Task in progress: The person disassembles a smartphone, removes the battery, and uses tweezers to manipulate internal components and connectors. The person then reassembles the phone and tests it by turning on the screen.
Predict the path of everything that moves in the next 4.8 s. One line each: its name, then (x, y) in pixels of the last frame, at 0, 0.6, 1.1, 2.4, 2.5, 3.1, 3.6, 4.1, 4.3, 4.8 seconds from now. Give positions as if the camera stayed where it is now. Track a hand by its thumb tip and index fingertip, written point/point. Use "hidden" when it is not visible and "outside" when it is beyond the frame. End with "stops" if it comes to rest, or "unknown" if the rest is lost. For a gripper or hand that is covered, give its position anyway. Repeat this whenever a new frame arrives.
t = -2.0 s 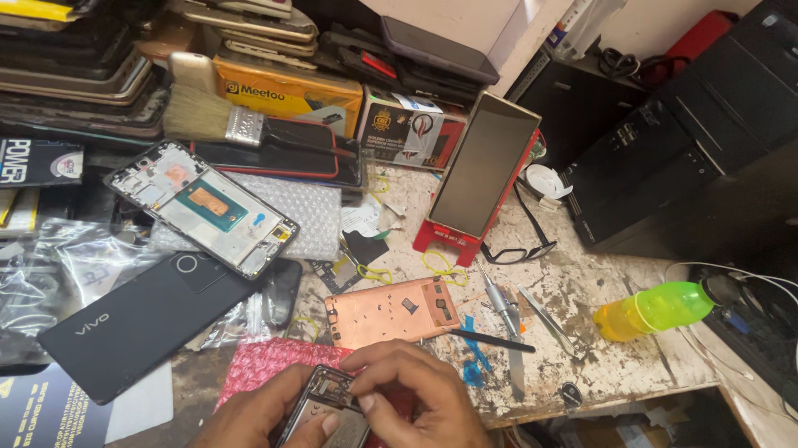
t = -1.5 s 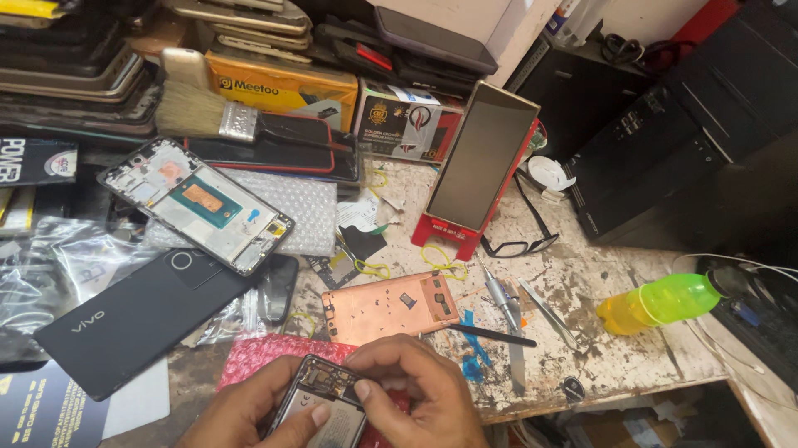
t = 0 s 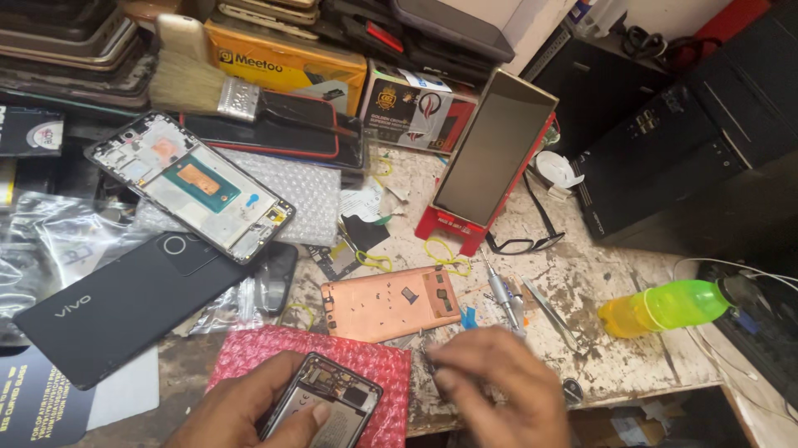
opened smartphone with exposed internals: (323, 404) (326, 411) (326, 414) (316, 397) (316, 397) (308, 400) (309, 399) (307, 408) stops
black tweezers: (480, 386) hidden hidden (389, 402) (384, 409) (362, 426) (363, 414) (365, 401) (355, 406) (342, 406)
left hand: (318, 411)/(330, 372) (320, 422)/(330, 376) (322, 427)/(327, 394) (311, 401)/(319, 366) (310, 400)/(316, 365) (305, 404)/(309, 365) (301, 406)/(306, 366) (305, 420)/(310, 376) (308, 424)/(311, 378) (312, 423)/(314, 376)
right hand: (445, 373)/(440, 351) (394, 401)/(386, 380) (402, 406)/(384, 384) (371, 405)/(377, 383) (361, 404)/(370, 386) (343, 410)/(355, 399) (341, 404)/(353, 392) (343, 410)/(350, 394) (336, 413)/(343, 395) (344, 416)/(344, 392)

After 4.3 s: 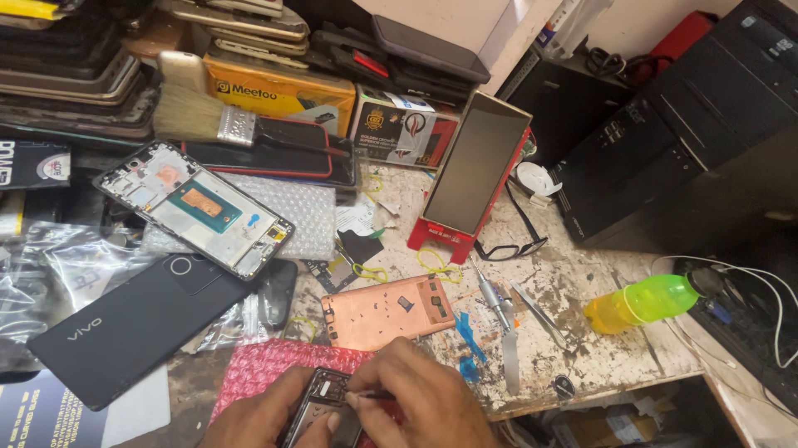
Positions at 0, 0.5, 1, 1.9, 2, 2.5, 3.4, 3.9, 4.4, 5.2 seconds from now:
black tweezers: (377, 396) (364, 398) (364, 403) (364, 411) (361, 412) (383, 423) (363, 437) (352, 438) (362, 426) hidden
right hand: (360, 404)/(364, 387) (365, 409)/(365, 386) (358, 400)/(365, 385) (356, 406)/(364, 392) (358, 409)/(362, 394) (359, 410)/(368, 398) (346, 405)/(369, 406) (343, 412)/(361, 407) (353, 410)/(370, 401) (352, 402)/(381, 420)

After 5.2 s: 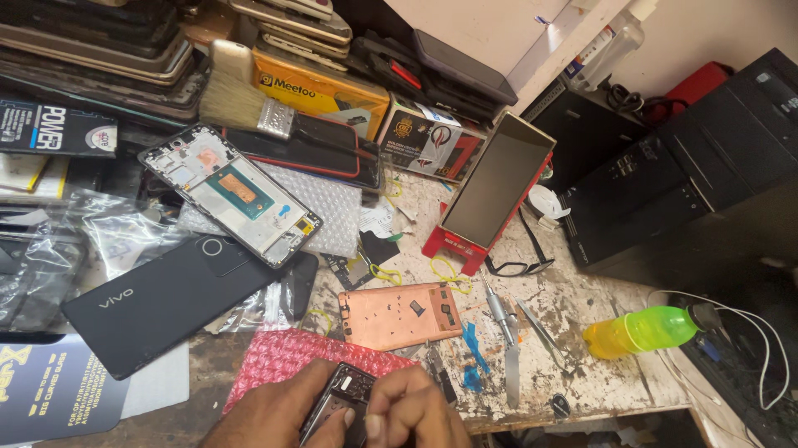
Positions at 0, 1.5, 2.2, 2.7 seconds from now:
left hand: (340, 420)/(341, 367) (331, 426)/(339, 385) (335, 421)/(341, 387) (338, 414)/(340, 375)
right hand: (371, 400)/(399, 420) (361, 414)/(351, 391) (368, 412)/(363, 383) (351, 401)/(353, 381)

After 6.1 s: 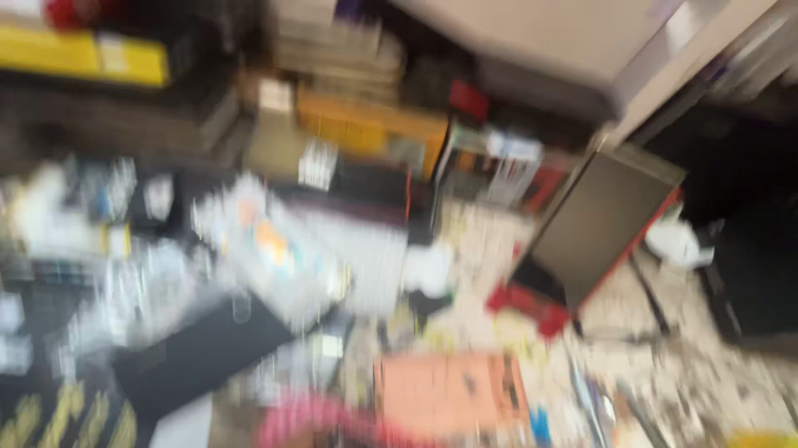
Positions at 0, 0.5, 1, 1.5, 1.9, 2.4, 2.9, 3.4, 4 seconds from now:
left hand: outside/(359, 412) outside outside outside outside outside outside outside outside
right hand: (481, 389)/(478, 373) outside outside outside outside outside outside outside outside

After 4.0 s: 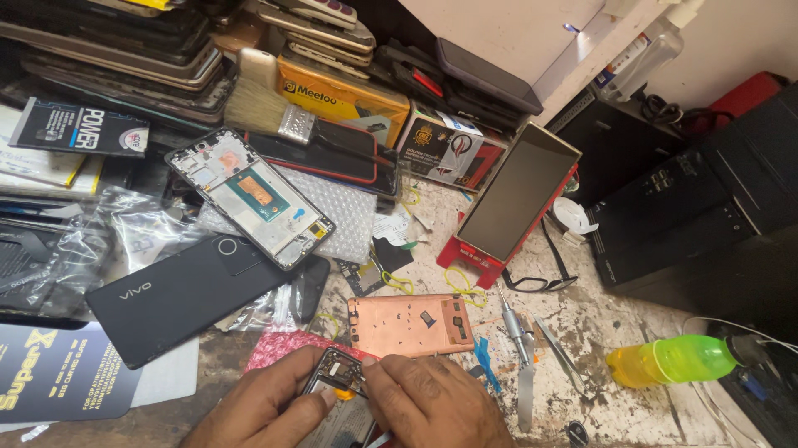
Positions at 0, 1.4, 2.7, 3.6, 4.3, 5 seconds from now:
black tweezers: (379, 441) (381, 442) (371, 436) (372, 446) (395, 436) (420, 426)
right hand: (384, 413)/(372, 365) (383, 412)/(373, 369) (379, 402)/(369, 364) (385, 418)/(366, 371) (381, 405)/(374, 374) (392, 386)/(387, 357)

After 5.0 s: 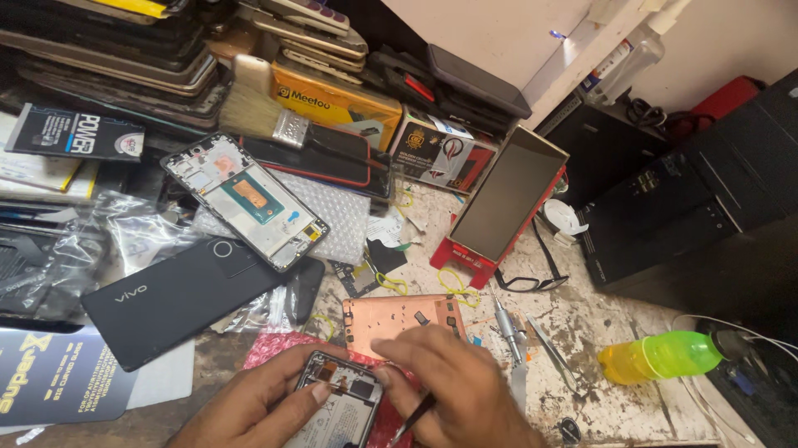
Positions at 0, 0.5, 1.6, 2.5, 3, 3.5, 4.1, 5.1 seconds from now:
opened smartphone with exposed internals: (334, 403) (317, 407) (341, 401) (318, 406) (320, 413) (338, 412) (312, 414) (282, 402)
black tweezers: (415, 414) (510, 331) (493, 364) (485, 362) (487, 364) (484, 364) (472, 365) (565, 361)
small dark circuit board: (354, 355) (364, 342) stops
left hand: (323, 392)/(346, 356) (304, 401)/(320, 364) (325, 384)/(347, 357) (312, 378)/(334, 357) (311, 388)/(333, 372) (315, 395)/(342, 375) (295, 407)/(300, 369) (286, 392)/(293, 365)
right hand: (388, 377)/(383, 349) (483, 333)/(478, 318) (477, 360)/(468, 336) (470, 360)/(471, 343) (470, 362)/(473, 347) (470, 363)/(471, 347) (459, 360)/(459, 345) (551, 364)/(554, 350)

